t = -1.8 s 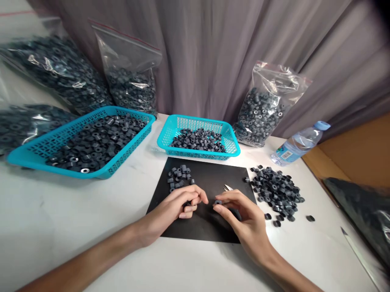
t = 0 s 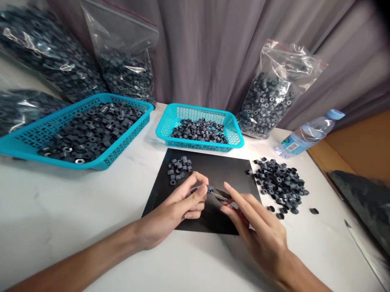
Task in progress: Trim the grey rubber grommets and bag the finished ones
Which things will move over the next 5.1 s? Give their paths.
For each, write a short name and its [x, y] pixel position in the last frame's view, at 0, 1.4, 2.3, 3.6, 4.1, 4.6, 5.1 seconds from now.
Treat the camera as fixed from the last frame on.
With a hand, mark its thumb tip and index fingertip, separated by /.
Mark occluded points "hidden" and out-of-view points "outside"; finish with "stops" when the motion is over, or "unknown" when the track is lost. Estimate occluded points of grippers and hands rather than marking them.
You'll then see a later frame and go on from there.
pink thread snips: [225, 198] [224, 205] [225, 210] stops
grey rubber grommet: [210, 190] [210, 199] [211, 205] stops
handful of grey rubber grommets: [194, 191] [200, 207] [200, 216] [200, 216] [200, 214] [199, 211] [200, 210]
left hand: [207, 184]/[205, 191] [209, 195]/[208, 197] [210, 201]/[210, 202] [209, 203]/[208, 203] [211, 202]/[209, 204] stops
right hand: [230, 212]/[228, 188] [232, 216]/[231, 194] [230, 220]/[230, 199] [230, 221]/[231, 200] [235, 220]/[234, 201] [233, 218]/[230, 197] [232, 218]/[231, 198]

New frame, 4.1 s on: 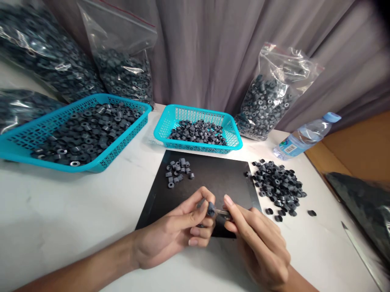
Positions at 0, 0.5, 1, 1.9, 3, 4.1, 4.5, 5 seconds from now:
pink thread snips: [225, 214] [223, 214] [224, 214] [223, 215] [226, 217] [219, 186] [233, 188] [233, 188]
grey rubber grommet: [211, 209] [210, 205] [210, 206] [211, 212] [214, 211] [190, 200] hidden hidden
handful of grey rubber grommets: [199, 219] [198, 215] [199, 215] [199, 215] [198, 215] [185, 205] [186, 208] [187, 208]
left hand: [209, 206]/[208, 208] [209, 202]/[207, 208] [210, 204]/[206, 208] [211, 212]/[208, 213] [213, 207]/[209, 214] [197, 196]/[183, 209] [203, 188]/[188, 209] [200, 188]/[197, 206]
right hand: [234, 224]/[233, 206] [232, 222]/[229, 201] [231, 222]/[230, 203] [235, 220]/[226, 203] [237, 219]/[230, 201] [211, 186]/[207, 175] [190, 176]/[187, 175] [192, 173]/[190, 176]

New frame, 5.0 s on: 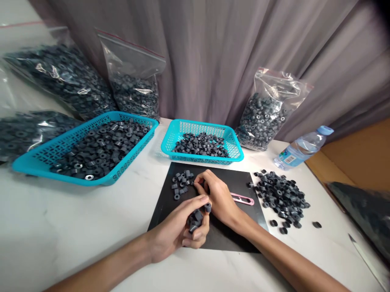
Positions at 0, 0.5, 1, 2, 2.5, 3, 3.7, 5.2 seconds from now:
grey rubber grommet: [196, 184] [207, 189] [201, 190] [209, 191] [210, 192] [209, 184] [205, 193] [203, 192]
handful of grey rubber grommets: [196, 219] [193, 208] [191, 206] [194, 206] [194, 205] [191, 210] [192, 205] [193, 207]
left hand: [208, 199]/[205, 217] [199, 194]/[196, 204] [198, 194]/[201, 196] [200, 189]/[204, 194] [199, 189]/[203, 197] [203, 192]/[202, 197] [201, 187]/[201, 203] [199, 186]/[206, 207]
right hand: [199, 184]/[197, 187] [210, 187]/[212, 191] [208, 189]/[207, 191] [213, 197]/[208, 187] [216, 197]/[209, 193] [213, 189]/[209, 183] [209, 190]/[206, 193] [207, 194]/[207, 199]

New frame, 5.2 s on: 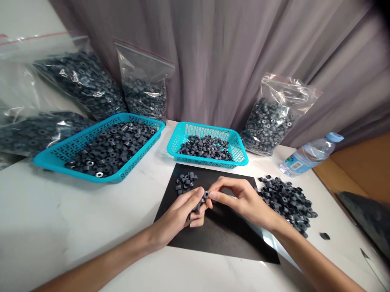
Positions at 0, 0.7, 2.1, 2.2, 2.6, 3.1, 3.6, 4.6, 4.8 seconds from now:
grey rubber grommet: [207, 194] [212, 194] hidden hidden [202, 193] [205, 193] [215, 202] [216, 210] [216, 210]
handful of grey rubber grommets: [196, 208] [190, 203] [188, 210] [188, 209] [192, 207] [188, 206] [194, 212] [200, 217] [199, 219]
left hand: [203, 188]/[209, 209] [200, 184]/[200, 196] [199, 188]/[198, 190] [200, 188]/[200, 190] [203, 186]/[204, 197] [200, 181]/[193, 203] [205, 187]/[194, 207] [214, 201]/[210, 214] [214, 201]/[208, 213]
right hand: [211, 196]/[211, 201] [215, 200]/[211, 191] [202, 212]/[191, 202] [202, 209]/[194, 204] [204, 205]/[201, 185] [211, 199]/[208, 192] [221, 209]/[221, 197] [230, 216]/[229, 196] [238, 210]/[237, 190]

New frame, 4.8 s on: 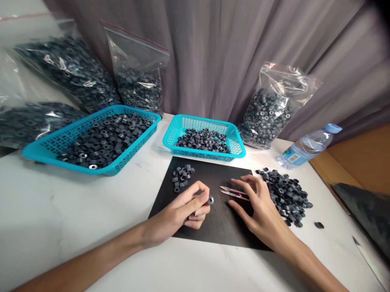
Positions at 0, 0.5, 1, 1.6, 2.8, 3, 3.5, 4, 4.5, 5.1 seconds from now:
pink thread snips: [236, 193] [240, 200] [234, 216] [231, 218] [230, 225] [231, 225] [237, 223] [231, 219] [228, 213] [226, 214]
grey rubber grommet: [210, 200] [211, 199] [215, 215] [215, 217] [216, 228] [217, 232] [221, 228] [215, 219] [214, 210] [213, 210]
handful of grey rubber grommets: [193, 209] [198, 211] [191, 227] [194, 230] [195, 238] [195, 240] [200, 231] [201, 219] [200, 209] [198, 210]
left hand: [208, 192]/[202, 204] [210, 193]/[205, 206] [215, 205]/[214, 218] [216, 209]/[215, 220] [220, 222]/[217, 229] [221, 224]/[218, 231] [222, 219]/[220, 228] [221, 210]/[217, 220] [216, 201]/[213, 212] [217, 201]/[213, 211]
right hand: [233, 201]/[233, 182] [246, 199]/[239, 202] [238, 225]/[228, 202] [234, 224]/[229, 202] [234, 228]/[225, 209] [236, 231]/[227, 210] [244, 231]/[233, 205] [238, 225]/[226, 203] [234, 221]/[225, 198] [233, 224]/[228, 202]

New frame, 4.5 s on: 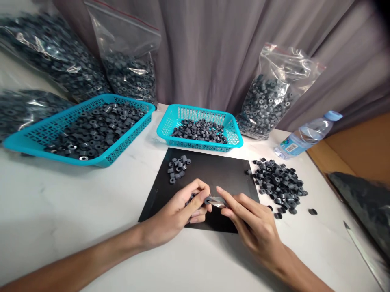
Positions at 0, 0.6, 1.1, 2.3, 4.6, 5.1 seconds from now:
handful of grey rubber grommets: [193, 200] [191, 201] [191, 200] [195, 202] [271, 58] hidden
left hand: [209, 191]/[206, 202] [210, 191]/[206, 201] [209, 191]/[207, 202] [210, 191]/[208, 203] [286, 65]/[283, 64] [291, 67]/[285, 67]
right hand: [227, 210]/[219, 188] [227, 213]/[221, 192] [227, 213]/[222, 193] [228, 212]/[227, 194] unknown

